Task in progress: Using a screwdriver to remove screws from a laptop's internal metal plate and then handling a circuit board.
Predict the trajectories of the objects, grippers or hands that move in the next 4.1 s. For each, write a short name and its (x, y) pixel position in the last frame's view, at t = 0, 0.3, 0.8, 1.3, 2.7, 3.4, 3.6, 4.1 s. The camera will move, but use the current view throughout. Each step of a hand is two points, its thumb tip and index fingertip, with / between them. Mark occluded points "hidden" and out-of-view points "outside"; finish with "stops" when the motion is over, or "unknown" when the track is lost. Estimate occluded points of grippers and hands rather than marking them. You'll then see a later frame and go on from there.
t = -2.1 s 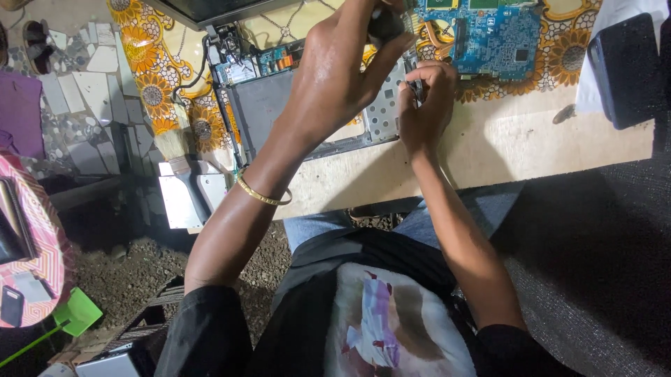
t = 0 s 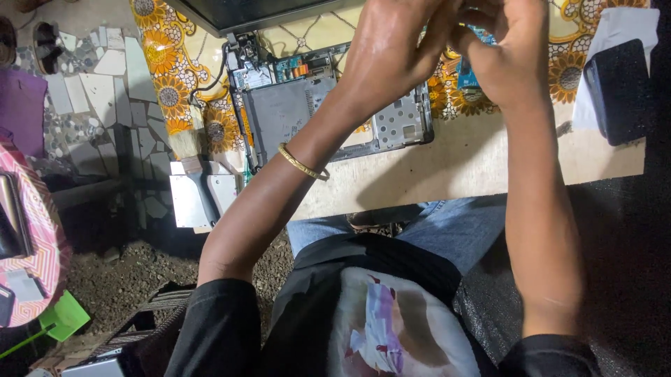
left hand: (453, 7)/(465, 1) (464, 6)/outside (479, 22)/outside (464, 20)/outside (463, 18)/outside (467, 9)/outside (463, 5)/outside (485, 36)/(481, 14)
right hand: (445, 28)/outside (442, 32)/(448, 0) (450, 43)/(470, 7) (451, 37)/(455, 18) (439, 27)/(447, 6) (445, 35)/outside (452, 23)/(452, 4) outside/(481, 5)

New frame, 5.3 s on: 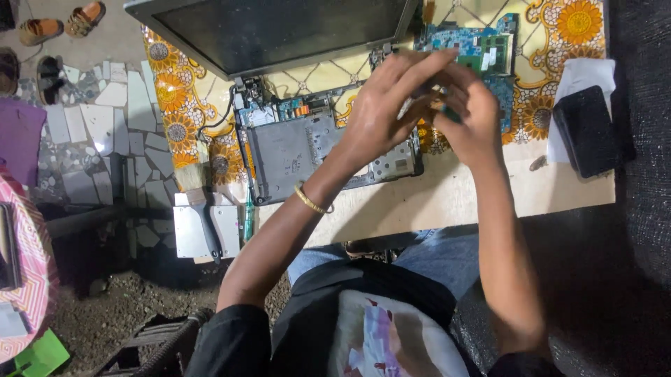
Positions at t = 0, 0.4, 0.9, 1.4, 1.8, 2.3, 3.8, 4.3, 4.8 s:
blue-handled screwdriver: (428, 92) (371, 98) (313, 147) (334, 189) (345, 192) (348, 194) (359, 203) stops
left hand: (430, 88)/(443, 54) (377, 106)/(341, 75) (297, 146)/(253, 127) (307, 199)/(268, 181) (323, 200)/(282, 182) (330, 206)/(287, 189) (348, 215)/(312, 204) stops
right hand: (435, 111)/(438, 76) (469, 172)/(471, 166) (453, 177)/(456, 174) (427, 195)/(431, 196) (438, 193)/(439, 190) (434, 190)/(435, 188) (449, 189)/(445, 185) stops

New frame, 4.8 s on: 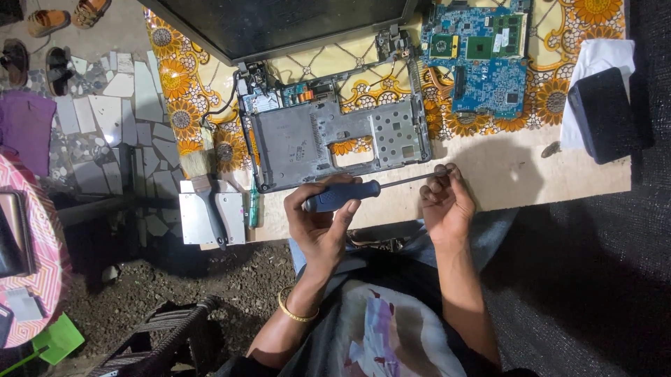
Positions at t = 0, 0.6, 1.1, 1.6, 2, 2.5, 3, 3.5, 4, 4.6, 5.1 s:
blue-handled screwdriver: (367, 188) (364, 191) (332, 152) (347, 99) (347, 98) (350, 95) (365, 100) (370, 84) (382, 69) hidden hidden
left hand: (356, 200)/(322, 189) (361, 206)/(328, 189) (335, 159)/(307, 128) (358, 108)/(345, 68) (358, 105)/(345, 66) (361, 104)/(348, 65) (365, 103)/(383, 72) (379, 86)/(381, 49) (386, 82)/(402, 58) (393, 71)/(383, 35) (394, 73)/(390, 41)
right hand: (455, 173)/(452, 170) (444, 171)/(437, 168) (439, 159)/(437, 157) (410, 149)/(431, 150) (414, 149)/(430, 151) (415, 150)/(429, 153) (417, 150)/(429, 152) (422, 149)/(431, 152) (387, 109)/(394, 60) (372, 80)/(366, 53) (380, 87)/(380, 67)

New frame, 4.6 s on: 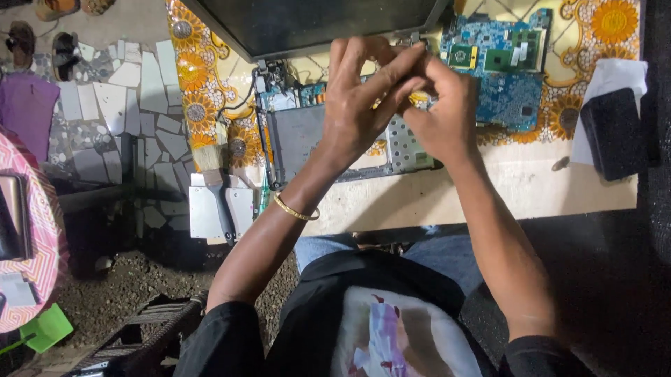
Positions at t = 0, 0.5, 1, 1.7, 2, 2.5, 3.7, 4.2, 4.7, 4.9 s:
left hand: (420, 79)/(416, 44) (421, 82)/(423, 50) (419, 88)/(416, 67) (405, 88)/(409, 55) (420, 93)/(422, 67) (429, 103)/(446, 79) (414, 77)/(417, 53) (421, 83)/(422, 49) (402, 77)/(415, 52) (421, 79)/(426, 56)
right hand: (398, 86)/(395, 60) (403, 94)/(407, 74) (399, 98)/(396, 81) (397, 100)/(395, 73) (402, 102)/(401, 69) (404, 106)/(414, 52) (391, 87)/(396, 71) (398, 84)/(399, 73) (390, 84)/(398, 67) (396, 79)/(409, 63)

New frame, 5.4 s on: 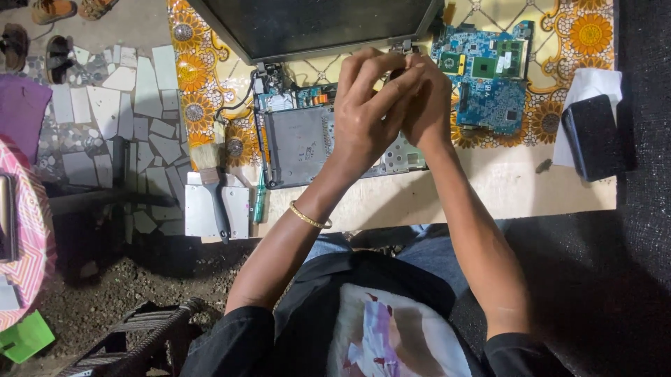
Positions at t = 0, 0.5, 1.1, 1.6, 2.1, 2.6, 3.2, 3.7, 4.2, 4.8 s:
blue-handled screwdriver: (398, 75) (418, 81) (444, 88) (476, 186) (437, 190) (439, 180) stops
blue laptop motherboard: (484, 80) (484, 80) (484, 80) (484, 80) (484, 80) (484, 80) (484, 80) (484, 80) (480, 79) (545, 96)
left hand: (416, 81)/(420, 64) (422, 89)/(427, 71) (423, 129)/(394, 76) (330, 225)/(332, 212) (332, 222)/(332, 214) stops
right hand: (413, 62)/(404, 81) (397, 107)/(394, 71) (425, 100)/(427, 84) (456, 195)/(467, 174) (427, 202)/(412, 182) (444, 195)/(441, 186) (459, 188)/(458, 186) (505, 160)/(516, 158) (514, 79)/(527, 79) (580, 99)/(579, 94)

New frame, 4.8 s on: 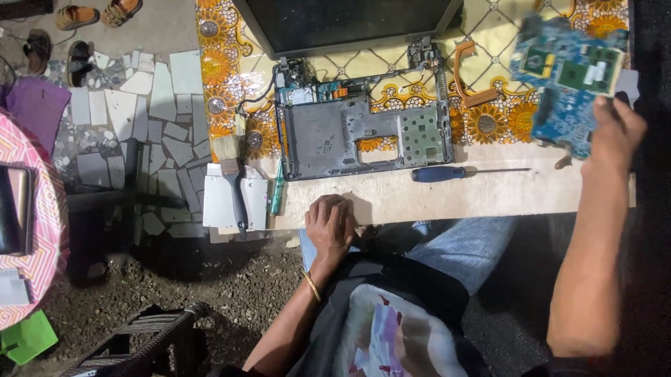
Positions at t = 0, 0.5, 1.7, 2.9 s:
blue laptop motherboard: (568, 86) (612, 129) (541, 191) (557, 184)
copper heat pipe: (460, 82) (460, 82) (472, 49) (487, 64)
left hand: (348, 210)/(348, 204) (349, 211)/(349, 205) (491, 95)/(486, 81) (440, 133)/(461, 133)
right hand: (598, 96)/(596, 92) (607, 168)/(581, 157) (534, 228)/(540, 205) (537, 225)/(540, 207)

